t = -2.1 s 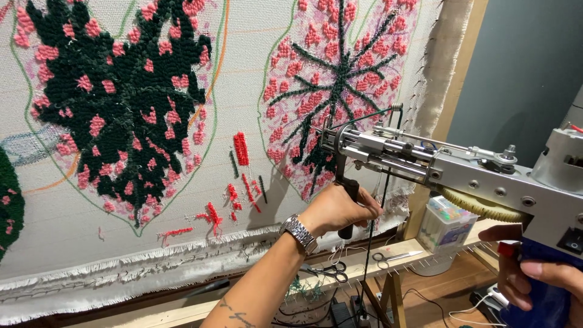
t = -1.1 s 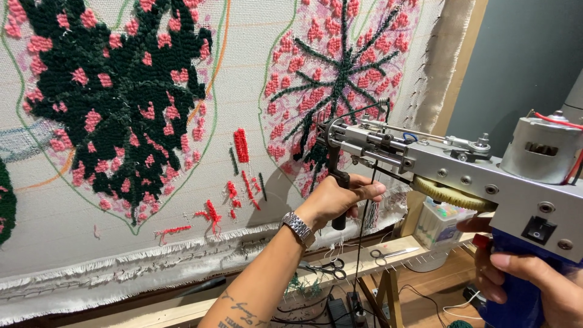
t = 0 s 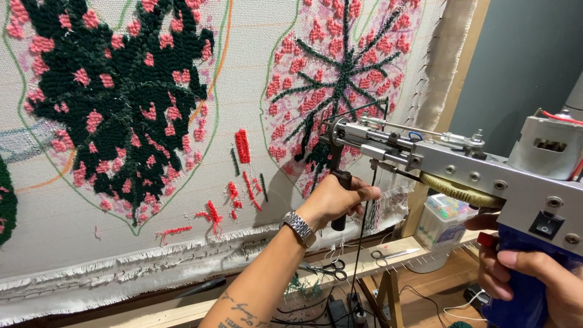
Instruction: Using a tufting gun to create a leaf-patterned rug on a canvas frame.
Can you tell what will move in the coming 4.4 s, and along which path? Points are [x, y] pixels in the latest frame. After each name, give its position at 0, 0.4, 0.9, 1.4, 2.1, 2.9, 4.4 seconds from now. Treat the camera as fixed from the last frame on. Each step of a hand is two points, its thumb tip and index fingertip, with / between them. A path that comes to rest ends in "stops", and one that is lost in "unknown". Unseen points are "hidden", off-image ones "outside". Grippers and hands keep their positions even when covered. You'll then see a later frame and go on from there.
silver and blue tufting gun: [474, 176] [459, 176] [424, 175] [408, 170] [452, 168] [501, 177] [459, 174]
dark green yarn strand: [365, 213] [363, 212] [354, 202] [346, 196] [375, 192] [388, 208] [364, 212]
left hand: [378, 193]/[374, 198] [379, 194]/[371, 198] [363, 178]/[359, 183] [353, 170]/[350, 172] [359, 179]/[375, 160] [393, 190]/[394, 189] [380, 198]/[370, 200]
right hand: [506, 252]/[485, 247] [495, 253]/[478, 234] [433, 246]/[430, 226] [414, 237]/[409, 223] [473, 247]/[460, 229] [525, 254]/[498, 239] [489, 250]/[474, 226]

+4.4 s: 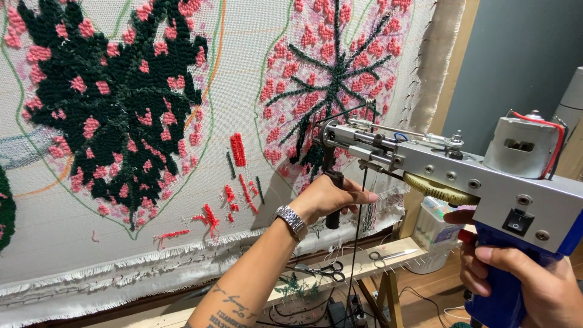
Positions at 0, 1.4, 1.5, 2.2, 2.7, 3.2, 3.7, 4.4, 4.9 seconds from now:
silver and blue tufting gun: [452, 176] [409, 172] [417, 171] [472, 177] [462, 178] [449, 178] [427, 176] [411, 171] [456, 177]
dark green yarn strand: [359, 215] [345, 194] [350, 193] [369, 204] [357, 217] [358, 218] [356, 205] [348, 196] [358, 201]
left hand: [375, 200]/[365, 202] [354, 169]/[354, 167] [358, 169]/[357, 168] [382, 178]/[388, 180] [371, 198]/[366, 201] [372, 202]/[366, 204] [361, 187]/[356, 189] [359, 172]/[357, 171] [380, 178]/[385, 175]
right hand: [482, 250]/[468, 227] [417, 235]/[410, 222] [426, 238]/[419, 218] [498, 256]/[479, 238] [490, 253]/[471, 232] [479, 253]/[463, 237] [441, 245]/[437, 226] [420, 234]/[414, 218] [481, 256]/[471, 247]

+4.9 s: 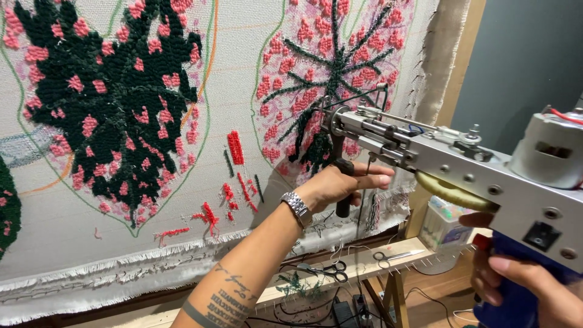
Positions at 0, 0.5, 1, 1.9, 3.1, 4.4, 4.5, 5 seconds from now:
silver and blue tufting gun: [465, 178] [503, 174] [474, 176] [429, 175] [453, 172] [509, 183] [507, 190] [509, 192]
dark green yarn strand: [363, 202] [380, 206] [374, 214] [360, 203] [378, 193] [399, 210] [391, 216] [395, 217]
left hand: [384, 179]/[390, 175] [389, 184]/[392, 188] [379, 187]/[387, 192] [370, 179]/[364, 191] [370, 178]/[381, 156] [397, 195]/[411, 190] [400, 191]/[408, 192] [400, 214]/[407, 208]
right hand: [493, 261]/[483, 250] [539, 265]/[512, 252] [508, 254]/[488, 249] [442, 250]/[439, 229] [516, 250]/[498, 237] [547, 264]/[500, 228] [537, 267]/[499, 237] [553, 269]/[504, 234]

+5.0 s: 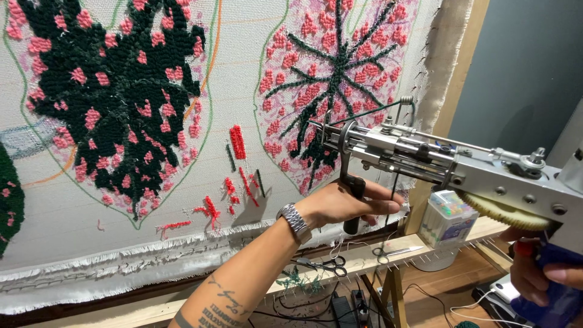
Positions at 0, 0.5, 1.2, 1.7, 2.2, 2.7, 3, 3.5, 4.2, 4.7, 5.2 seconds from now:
silver and blue tufting gun: [503, 189] [510, 177] [510, 183] [508, 187] [508, 192] [512, 192] [510, 190] [511, 200] [494, 193] [476, 177] [464, 174]
dark green yarn strand: [389, 211] [429, 196] [407, 202] [403, 202] [401, 208] [403, 213] [399, 219] [397, 228] [377, 221] [369, 208] [365, 209]
left hand: [393, 208]/[401, 203] [317, 121]/[323, 114] [316, 102]/[323, 101] [318, 120]/[318, 97] [317, 115]/[321, 98] [358, 220]/[384, 183] [385, 209]/[405, 197] [386, 216]/[404, 202] [386, 196]/[396, 199] [382, 181]/[377, 187] [379, 184]/[371, 189]
right hand: [545, 267]/[499, 232] [575, 248]/[520, 227] [566, 245]/[514, 233] [562, 235]/[509, 236] [563, 254]/[508, 237] [558, 249]/[507, 239] [556, 243]/[500, 239] [557, 249]/[503, 248] [544, 265]/[496, 241] [511, 256]/[482, 238] [500, 253]/[490, 265]

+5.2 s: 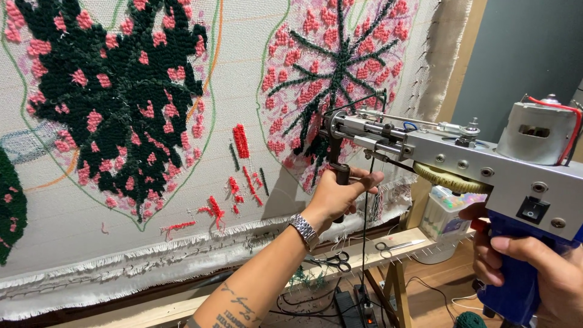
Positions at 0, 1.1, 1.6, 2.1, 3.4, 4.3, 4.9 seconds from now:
silver and blue tufting gun: [463, 165] [403, 171] [410, 164] [422, 161] [503, 153] [502, 155] [504, 150]
dark green yarn strand: [366, 202] [358, 189] [362, 183] [376, 182] [440, 188] stops
left hand: [380, 177]/[372, 182] [350, 163]/[345, 171] [349, 157]/[346, 166] [355, 150]/[348, 153] [327, 129]/[306, 127] [327, 101]/[322, 92] [311, 138]/[294, 96]
right hand: [499, 241]/[489, 253] [405, 236]/[400, 231] [413, 228]/[406, 220] [426, 227]/[412, 211] [533, 242]/[523, 261] [532, 245]/[517, 252] [538, 248]/[508, 222]

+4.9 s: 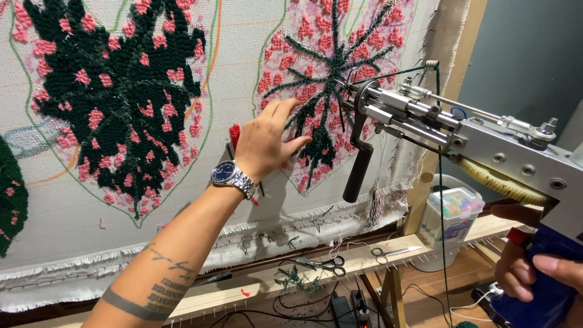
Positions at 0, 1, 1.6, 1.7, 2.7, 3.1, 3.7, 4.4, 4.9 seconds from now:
silver and blue tufting gun: [507, 159] [500, 173] [484, 196] [485, 196] [477, 203] [479, 205] [476, 204] [419, 126] [409, 119]
dark green yarn strand: [441, 193] [441, 193] [392, 216] [392, 217] [371, 237] [376, 240] [373, 232] [400, 237] [376, 245]
left hand: [310, 142]/[295, 102] [300, 143]/[295, 142] [373, 211]/[387, 197] [373, 212]/[384, 196] [370, 237]/[377, 241] [376, 236]/[388, 229] [369, 216]/[385, 208] [312, 185]/[326, 180] [309, 179]/[325, 175]
right hand: [540, 260]/[510, 233] [535, 266]/[505, 233] [533, 274]/[490, 254] [534, 275]/[496, 266] unknown

